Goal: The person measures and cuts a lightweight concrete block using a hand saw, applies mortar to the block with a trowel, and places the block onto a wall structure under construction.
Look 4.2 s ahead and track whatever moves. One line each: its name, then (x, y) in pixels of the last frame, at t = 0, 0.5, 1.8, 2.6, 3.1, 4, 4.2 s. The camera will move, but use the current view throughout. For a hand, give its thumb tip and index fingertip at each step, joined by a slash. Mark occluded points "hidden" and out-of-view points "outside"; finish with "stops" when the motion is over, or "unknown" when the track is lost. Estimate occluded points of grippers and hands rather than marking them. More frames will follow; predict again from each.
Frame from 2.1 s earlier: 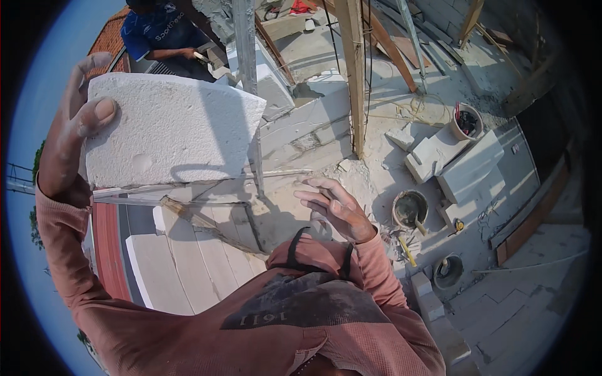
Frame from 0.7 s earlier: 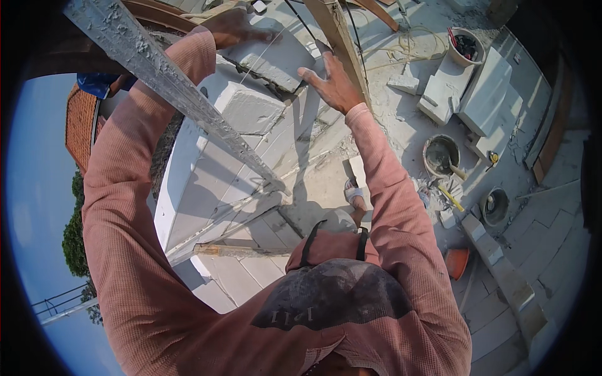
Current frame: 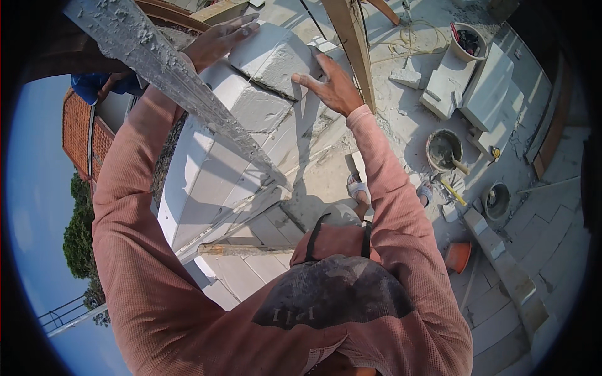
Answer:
white lightweight concrete block: (273, 58) (274, 61) (313, 59) (298, 48) (295, 48) (286, 54) (284, 54)
left hand: (259, 32)/(255, 14) (255, 36)/(255, 16) (251, 48)/(256, 31) (261, 48)/(255, 35) (248, 50)/(248, 39) (249, 50)/(254, 22) (249, 49)/(249, 26)
right hand: (294, 75)/(310, 50) (292, 77)/(313, 55) (294, 78)/(322, 55) (301, 80)/(312, 68) (303, 80)/(318, 56) (339, 94)/(338, 80) (337, 93)/(337, 79)

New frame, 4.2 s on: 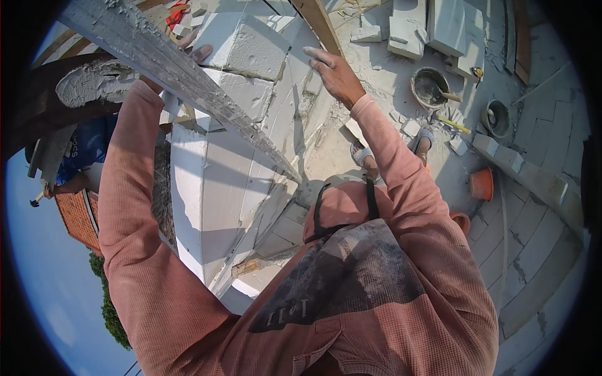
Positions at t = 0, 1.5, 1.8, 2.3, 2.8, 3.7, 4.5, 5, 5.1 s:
white lightweight concrete block: (245, 45) (238, 47) (254, 47) (248, 26) (256, 28) (257, 54) stops
left hand: (210, 47)/(201, 31) (205, 40)/(204, 54) (209, 43)/(212, 46) (228, 27)/(223, 39) (233, 28)/(225, 38) (202, 36)/(205, 42) (381, 190)/(368, 188) (411, 221)/(401, 224) (405, 235)/(400, 239)
right hand: (311, 58)/(305, 47) (265, 41)/(277, 31) (271, 35)/(282, 28) (289, 20)/(295, 9) (284, 19)/(295, 9) (381, 48)/(379, 46) (481, 163)/(477, 161) (464, 131)/(467, 125) (455, 112)/(458, 103)

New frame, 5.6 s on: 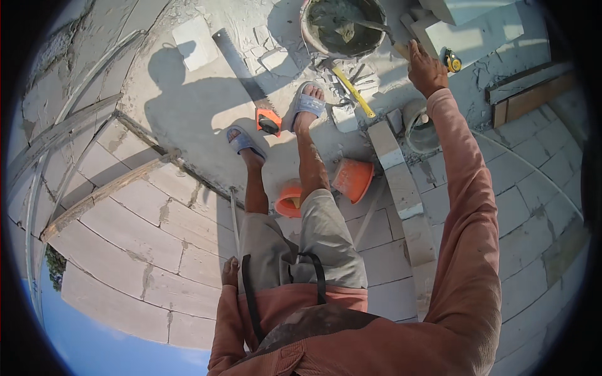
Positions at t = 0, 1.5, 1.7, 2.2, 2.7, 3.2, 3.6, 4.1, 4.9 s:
trowel with wooden handle: (386, 33) (325, 114) (159, 110) hidden hidden hidden (65, 42) hidden hidden
left hand: (233, 255)/(234, 254) (227, 249)/(225, 242) (220, 247)/(220, 241) (182, 244)/(182, 239) (168, 246)/(167, 242) (159, 243)/(159, 239) (140, 214)/(142, 208) (113, 208)/(114, 199) (104, 189)/(108, 184)
right hand: (404, 57)/(404, 40) (336, 168)/(337, 161) (187, 173)/(193, 161) unknown

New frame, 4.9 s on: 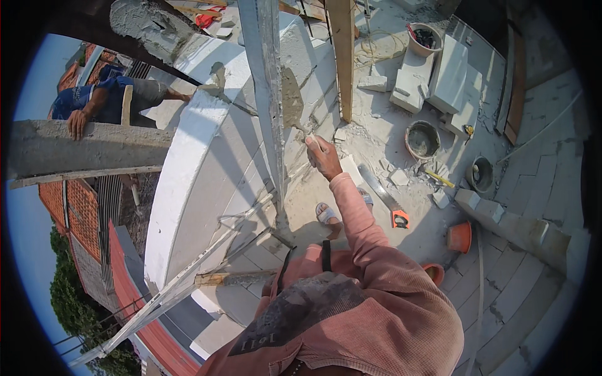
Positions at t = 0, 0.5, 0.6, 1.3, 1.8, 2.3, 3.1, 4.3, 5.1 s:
trowel with wooden handle: (301, 126) (344, 142) (362, 135) (410, 92) (387, 61) (434, 102) outside (306, 7) (290, 9)
left hand: (274, 274)/(275, 274) (236, 254)/(250, 258) (170, 205)/(192, 205) (282, 20)/(255, 44) (287, 22)/(259, 45) (280, 21)/(262, 43) (244, 43)/(236, 46) (244, 51)/(221, 19) (246, 52)/(219, 15)
right hand: (307, 137)/(306, 146) (341, 159)/(336, 167) (355, 156)/(350, 154) (373, 85)/(380, 80) (368, 66)/(369, 54) (422, 114)/(422, 109) (370, 4)/outside outside outside

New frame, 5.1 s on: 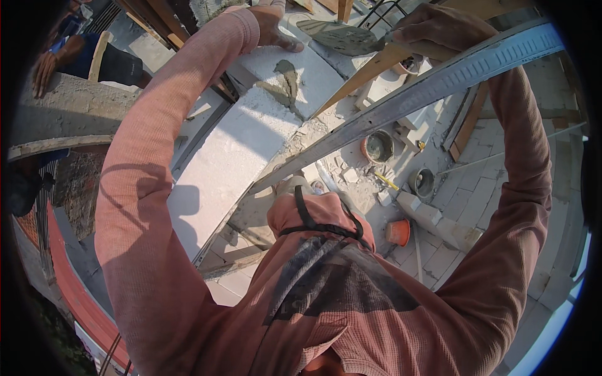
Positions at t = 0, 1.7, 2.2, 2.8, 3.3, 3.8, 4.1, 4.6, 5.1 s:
trowel with wooden handle: (378, 43) (423, 72) (469, 159) (312, 145) (280, 133) (280, 117) (274, 115) (276, 253) (424, 233)
left hand: (293, 47)/outside (303, 19)/outside (277, 17)/outside (263, 4)/outside (229, 18)/outside (219, 23)/(233, 6) (204, 20)/(223, 9) outside outside
right hand: (416, 45)/(399, 32) (432, 112)/(433, 97) (479, 189)/(475, 173) (328, 177)/(300, 158) (275, 138)/(256, 128) (272, 125)/(255, 110) (264, 127)/(244, 116) (298, 283)/(252, 255) (424, 247)/(418, 240)

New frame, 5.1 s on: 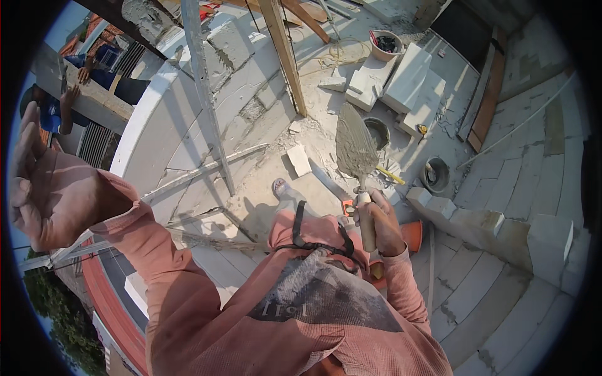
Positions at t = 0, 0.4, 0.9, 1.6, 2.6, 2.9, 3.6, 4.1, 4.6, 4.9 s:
trowel with wooden handle: (361, 180) (403, 213) (405, 197) (459, 153) (410, 149) (423, 161) (382, 149) stops
left hand: (22, 216)/(22, 159) (282, 110)/(277, 99) (257, 9)/(245, 0) (286, 40)/(274, 32) (301, 231)/(298, 234) (292, 220)/(288, 226) (336, 251)/(329, 259) (354, 226)/(343, 233) (316, 210)/(304, 214) (303, 154)/(280, 156)
right hand: (364, 201)/(356, 191) (399, 217)/(396, 214) (400, 205)/(398, 199) (459, 168)/(458, 165) (409, 153)/(405, 155) (421, 164)/(418, 164) (390, 161)/(391, 159) (381, 213)/(383, 208) (368, 200)/(371, 204) (363, 218)/(369, 221)

